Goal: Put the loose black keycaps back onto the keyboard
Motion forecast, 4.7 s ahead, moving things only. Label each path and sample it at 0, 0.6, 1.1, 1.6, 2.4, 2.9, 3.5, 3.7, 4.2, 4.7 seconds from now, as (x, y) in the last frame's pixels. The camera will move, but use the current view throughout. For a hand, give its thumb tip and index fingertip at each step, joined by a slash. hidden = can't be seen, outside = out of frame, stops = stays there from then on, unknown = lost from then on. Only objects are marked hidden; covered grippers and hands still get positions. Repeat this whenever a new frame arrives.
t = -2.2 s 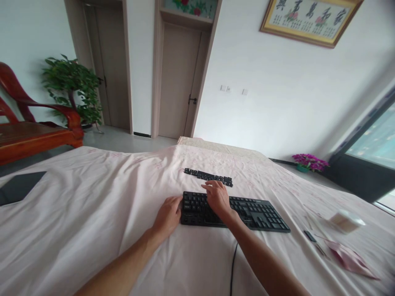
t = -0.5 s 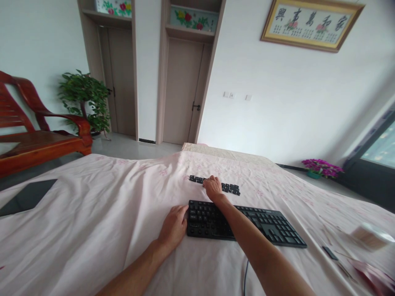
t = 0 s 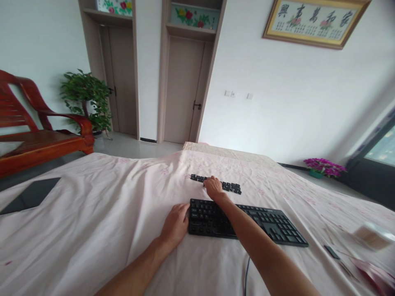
black keycap: (205, 186) (203, 191) (205, 193) (211, 218) hidden hidden hidden hidden hidden hidden
black keycap: hidden hidden hidden (211, 185) (211, 185) (211, 185) (209, 188) (209, 188) (208, 190) (208, 193)
right hand: (207, 184)/(205, 186) (205, 191)/(202, 190) (206, 193)/(204, 191) (213, 217)/(211, 217) (215, 219)/(214, 226) (219, 194)/(213, 194) (212, 183)/(210, 186) (212, 183)/(210, 184) (210, 190)/(209, 189) (210, 193)/(207, 192)

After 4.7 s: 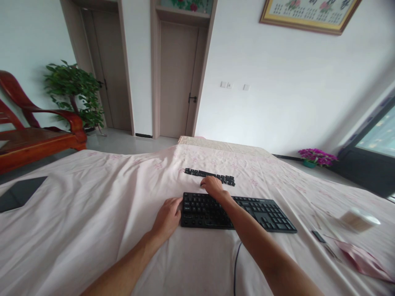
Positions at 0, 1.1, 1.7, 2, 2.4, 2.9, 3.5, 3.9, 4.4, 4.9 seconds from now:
black keycap: (202, 186) (209, 211) hidden hidden hidden hidden hidden hidden hidden hidden
black keycap: hidden (207, 179) (207, 179) (207, 179) hidden hidden hidden (207, 178) (206, 188) (206, 187)
left hand: (177, 211)/(186, 199) (177, 211)/(185, 199) (177, 211)/(185, 199) (177, 212)/(185, 199) (176, 212)/(184, 198) (176, 212)/(185, 198) (175, 209)/(180, 193) (176, 209)/(182, 196) (177, 207)/(183, 197) (181, 197)/(184, 193)
right hand: (203, 186)/(201, 185) (210, 213)/(211, 217) (218, 219)/(209, 215) (219, 187)/(212, 185) (210, 176)/(209, 179) (208, 176)/(208, 179) (209, 178)/(209, 179) (209, 177)/(207, 178) (208, 187)/(207, 186) (207, 187)/(204, 186)

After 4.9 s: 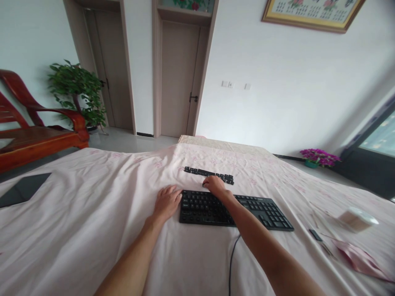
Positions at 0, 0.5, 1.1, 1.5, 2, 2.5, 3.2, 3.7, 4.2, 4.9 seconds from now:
black keycap: (204, 185) (214, 205) hidden hidden hidden hidden hidden hidden hidden hidden
right hand: (205, 185)/(203, 184) (214, 204)/(212, 202) (213, 209)/(212, 212) (218, 215)/(213, 215) (215, 219)/(211, 204) (213, 226)/(211, 204) (214, 206)/(213, 197) (212, 175)/(208, 175) (210, 179)/(209, 179) (208, 182)/(206, 181)

